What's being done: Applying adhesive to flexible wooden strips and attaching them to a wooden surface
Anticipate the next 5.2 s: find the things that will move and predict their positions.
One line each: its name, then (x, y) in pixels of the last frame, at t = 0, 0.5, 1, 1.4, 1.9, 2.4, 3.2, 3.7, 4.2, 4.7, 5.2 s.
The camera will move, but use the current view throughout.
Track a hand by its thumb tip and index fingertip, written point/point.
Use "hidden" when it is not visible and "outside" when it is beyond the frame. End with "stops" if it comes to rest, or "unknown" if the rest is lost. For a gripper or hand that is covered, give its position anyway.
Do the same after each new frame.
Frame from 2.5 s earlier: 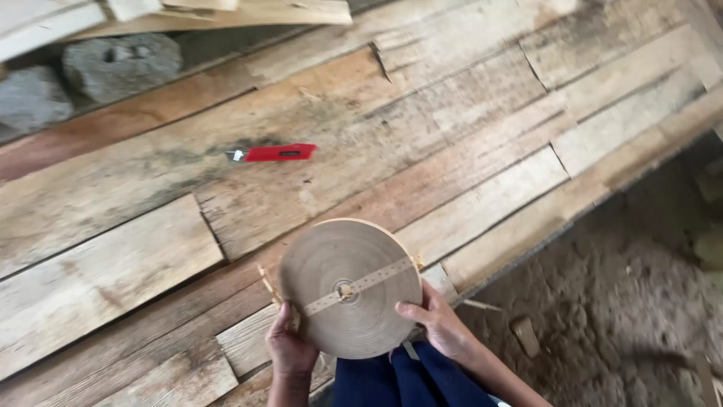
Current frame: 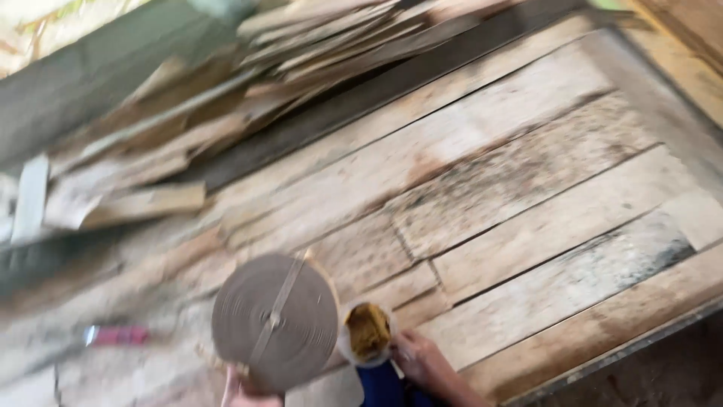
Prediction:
roll of brown perforated tape: hidden (259, 358) outside (250, 394) outside outside outside stops
clear plastic cup with yellow-brown sponge: (368, 333) (332, 392) stops
strip of perforated tape: hidden hidden hidden hidden (249, 402) outside outside outside outside outside outside
right hand: (393, 352)/(392, 350) (354, 392)/(351, 370) (291, 384)/(301, 348) (276, 387)/(280, 363) (256, 403)/(257, 382) outside outside outside outside outside outside

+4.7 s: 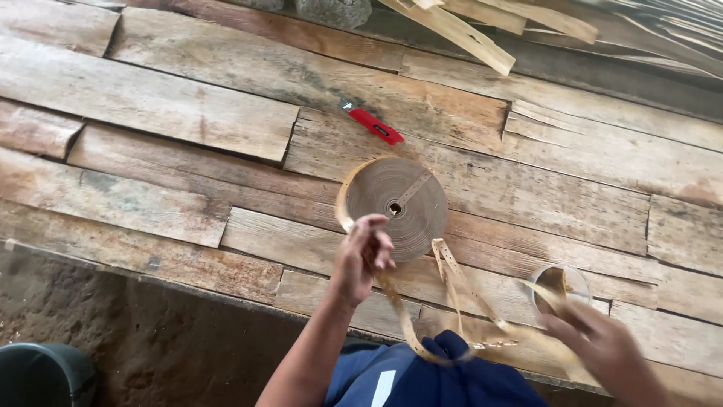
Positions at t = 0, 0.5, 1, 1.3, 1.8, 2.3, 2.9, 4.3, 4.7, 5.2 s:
clear plastic cup with yellow-brown sponge: (559, 292) (559, 292) (559, 292) (559, 292) (559, 292) (559, 292) (559, 292) (559, 292) (567, 301) outside
strip of perforated tape: (424, 350) (452, 264) (473, 265) (477, 241) (528, 294) (484, 255) (492, 242) (526, 314) (546, 323) outside
left hand: (370, 225)/(389, 224) (437, 299)/(467, 272) (471, 242)/(478, 252) (447, 232)/(449, 232) (456, 258)/(476, 252) (449, 265)/(446, 267) (453, 279)/(445, 279) (503, 305)/(502, 287) (522, 310)/(520, 282) outside/(595, 378)
right hand: (553, 320)/(561, 333) (458, 289)/(443, 277) (474, 217)/(451, 223) (496, 166)/(487, 167) (673, 357)/(620, 365) (525, 265)/(529, 261) (451, 283)/(454, 275) (652, 326)/(658, 324) (589, 321)/(593, 325) outside

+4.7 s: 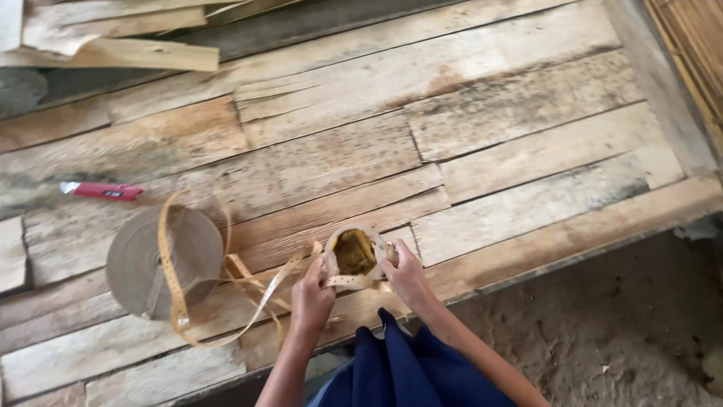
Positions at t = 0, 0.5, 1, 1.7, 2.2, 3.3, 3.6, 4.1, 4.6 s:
clear plastic cup with yellow-brown sponge: (356, 254) (415, 343) (506, 326) (641, 171) (606, 131) stops
strip of perforated tape: (352, 283) (396, 378) (485, 354) (619, 217) (642, 152) (637, 105) (645, 113) (635, 103) (607, 111)
left hand: (330, 282)/(324, 256) (387, 351)/(381, 319) (479, 334)/(467, 296) (620, 212)/(612, 214) (619, 153)/(612, 154) (636, 122)/(646, 132) (628, 116)/(641, 131) (620, 132)/(622, 139) (604, 150)/(611, 161)
right hand: (382, 261)/(388, 262) (439, 360)/(444, 350) (531, 342)/(535, 334) (657, 188)/(660, 184) (646, 140)/(647, 133) (654, 112)/(636, 125) (674, 65)/(669, 57) (630, 107)/(617, 110) (635, 78)/(632, 74)

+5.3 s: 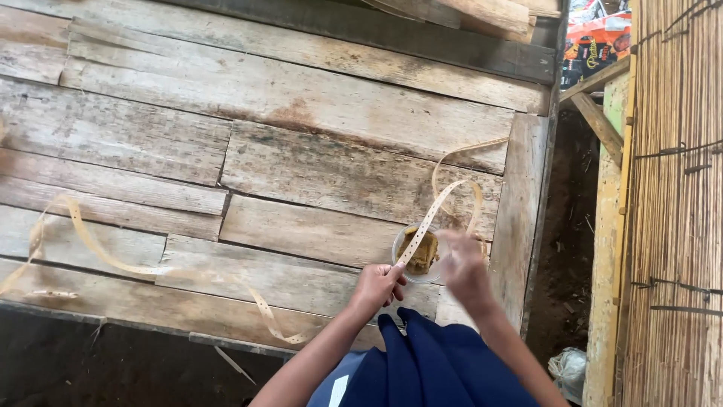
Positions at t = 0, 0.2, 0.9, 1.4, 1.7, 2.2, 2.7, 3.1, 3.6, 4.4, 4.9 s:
strip of perforated tape: (425, 226) (442, 212) (439, 234) (358, 306) (376, 292) (400, 353) outside (332, 236) (332, 210) (355, 284) (344, 320)
left hand: (403, 264)/(405, 282) (400, 267)/(401, 284) (374, 247)/(383, 271) (309, 339)/(321, 383) (366, 350)/(363, 362) outside outside (359, 268)/(366, 274) (386, 256)/(378, 251) (321, 293)/(306, 276) (280, 355)/(256, 342)
right hand: (446, 252)/(436, 236) (416, 289)/(401, 251) (418, 283)/(403, 249) (420, 275)/(402, 246) (419, 276)/(404, 253) (414, 270)/(400, 244) (411, 273)/(401, 244) (399, 280)/(401, 245) (400, 279)/(399, 245) (408, 283)/(401, 246) (407, 279)/(397, 242)

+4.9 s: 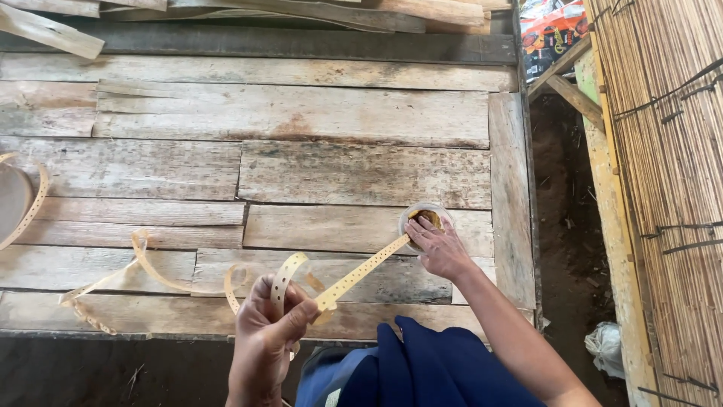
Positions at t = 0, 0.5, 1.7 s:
strip of perforated tape: (364, 269) (377, 274) (497, 290)
left hand: (314, 304)/(292, 297) (346, 306)/(325, 287) (369, 309)/(374, 293)
right hand: (419, 256)/(404, 225) (410, 254)/(402, 227) (678, 214)/(712, 225)

